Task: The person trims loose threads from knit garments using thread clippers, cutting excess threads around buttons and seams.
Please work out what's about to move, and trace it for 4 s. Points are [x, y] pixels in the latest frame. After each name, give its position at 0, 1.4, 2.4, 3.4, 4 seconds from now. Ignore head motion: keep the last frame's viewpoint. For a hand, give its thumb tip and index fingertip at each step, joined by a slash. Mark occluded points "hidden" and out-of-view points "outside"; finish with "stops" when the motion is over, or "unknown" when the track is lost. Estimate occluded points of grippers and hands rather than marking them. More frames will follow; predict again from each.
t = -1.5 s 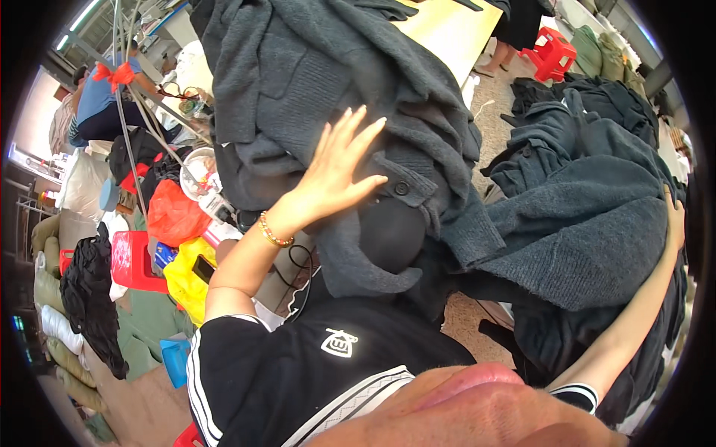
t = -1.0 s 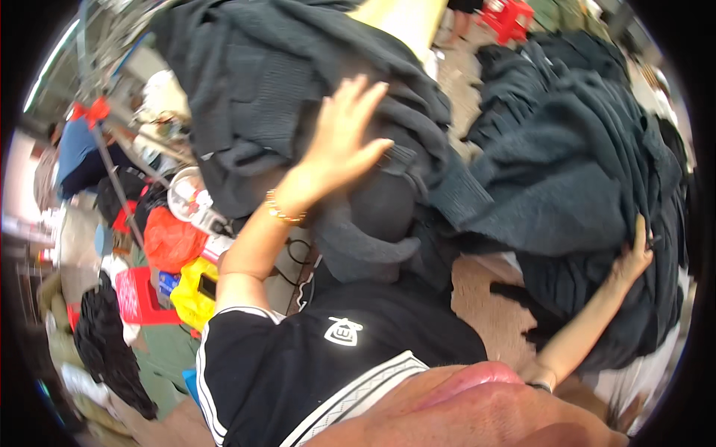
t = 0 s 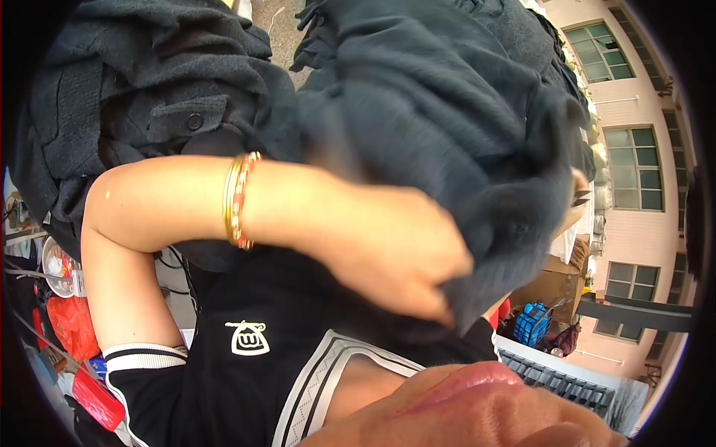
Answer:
metal thread clippers: [580, 198] hidden outside [385, 20] [383, 31]
dark gray knit cardigan: [168, 101] [181, 176] [158, 120] [207, 115] [200, 133]
dark gray knit cardigan: [459, 156] [457, 128] [329, 147] stops
left hand: [436, 308]/[426, 277] [278, 59]/[287, 7] [135, 30]/[161, 9] [114, 122]/[127, 118] [112, 125]/[124, 123]
right hand: [576, 179]/[569, 172] [548, 8]/outside outside [365, 21]/[361, 26] [376, 39]/[355, 31]

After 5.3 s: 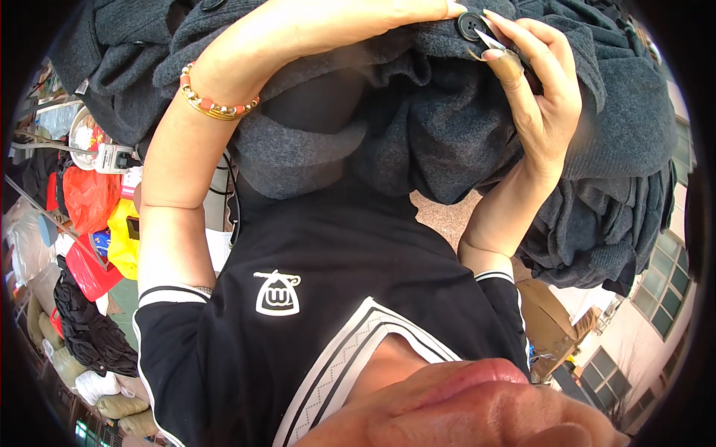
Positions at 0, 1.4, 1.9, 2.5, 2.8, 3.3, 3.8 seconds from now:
metal thread clippers: [499, 47] [495, 23] [606, 78] [594, 35] [572, 13] hidden hidden
dark gray knit cardigan: [324, 73] [283, 27] outside outside outside outside outside
left hand: [460, 7]/[439, 20] [190, 8]/outside outside outside outside outside unknown
right hand: [483, 54]/[493, 17] [474, 20]/[481, 6] [626, 61]/[618, 51] [607, 12]/outside outside outside outside

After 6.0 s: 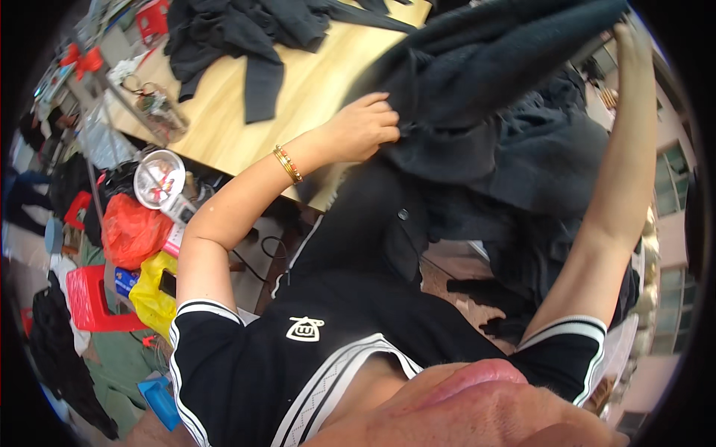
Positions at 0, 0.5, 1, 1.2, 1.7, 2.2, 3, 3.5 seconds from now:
metal thread clippers: hidden hidden [577, 110] [560, 129] [519, 163] [504, 166] hidden hidden
dark gray knit cardigan: [481, 73] [470, 78] [286, 85] stops
dark gray knit cardigan: [537, 168] [537, 168] [537, 168] [537, 168] [537, 168] [537, 168] [521, 186] [500, 197]
left hand: [378, 139]/[389, 139] [521, 74]/[492, 33] [200, 6]/[191, 14] [273, 70]/[261, 54] [322, 159]/[315, 139] [317, 157]/[313, 137] [322, 158]/[316, 138] [381, 153]/[379, 127]

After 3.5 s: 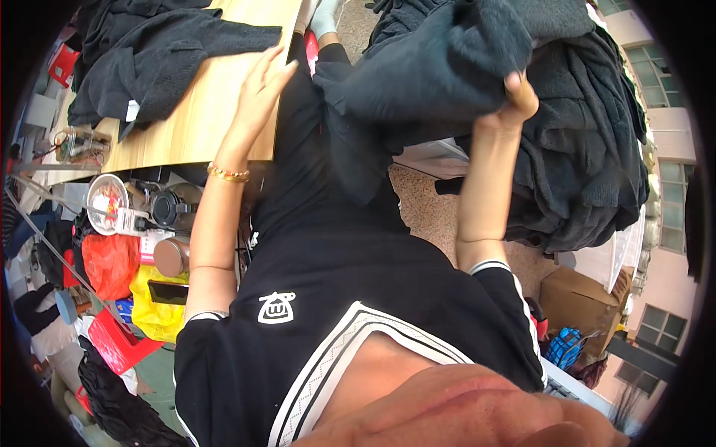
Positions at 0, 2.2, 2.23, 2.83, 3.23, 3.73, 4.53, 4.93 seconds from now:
metal thread clippers: hidden [378, 69] [367, 72] [338, 99] [367, 62] [355, 67] [316, 58] [348, 33]
dark gray knit cardigan: [436, 67] [235, 72] [235, 72] [199, 69] [211, 46] [205, 82] [216, 107] [262, 119]
left hand: [293, 71]/[284, 46] [224, 108]/[243, 100] [247, 112]/[259, 105] [275, 28]/[279, 20] unknown
right hand: [512, 72]/[504, 33] [353, 72]/[354, 57] [350, 79]/[351, 64] [324, 106]/[326, 93] [346, 67]/[347, 47] [337, 75]/[336, 56] [300, 60]/[298, 46] [343, 44]/[339, 47]

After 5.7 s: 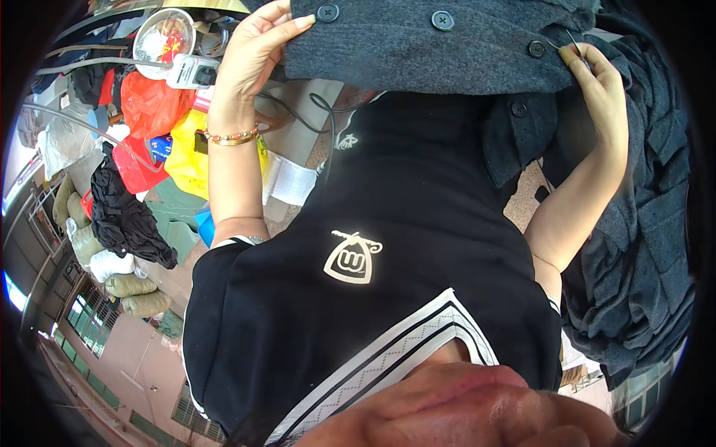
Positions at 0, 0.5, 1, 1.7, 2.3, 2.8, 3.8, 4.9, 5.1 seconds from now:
metal thread clippers: [581, 54] [585, 58] [580, 43] [578, 58] outside hidden hidden hidden hidden
dark gray knit cardigan: [431, 47] [437, 43] [439, 27] outside outside hidden hidden hidden hidden
left hand: [298, 21]/[305, 3] [288, 10]/outside outside outside unknown
right hand: [567, 54]/[562, 50] [571, 58]/[564, 55] [561, 36]/[557, 46] [556, 45]/[552, 35] outside unknown

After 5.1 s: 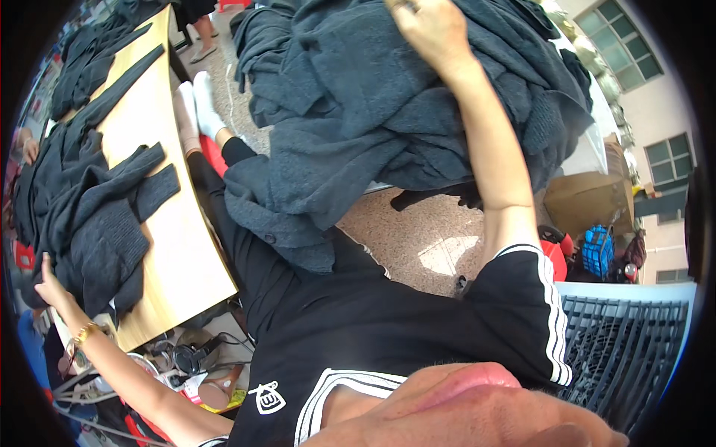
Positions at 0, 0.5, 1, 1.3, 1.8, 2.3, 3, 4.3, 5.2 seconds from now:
metal thread clippers: [409, 4] hidden hidden hidden hidden [317, 125] [515, 55] [434, 145] [419, 152]
dark gray knit cardigan: [386, 89] [386, 89] [441, 92] [429, 79] [400, 68] [366, 65] [392, 120] [376, 155] [385, 157]
left hand: [45, 254]/[46, 272] [87, 214]/[64, 212] [110, 178]/[83, 169] [110, 185]/[81, 173] [159, 141]/[131, 113] [312, 106]/[322, 55] [277, 141]/[285, 122] [374, 132]/[381, 135] [382, 145]/[387, 151]
right hand: outside [549, 27]/[563, 31] [558, 49]/[578, 47] [531, 28]/[540, 23] outside [287, 195]/[289, 187] [496, 65]/[486, 57] [425, 159]/[418, 127] [423, 163]/[405, 139]

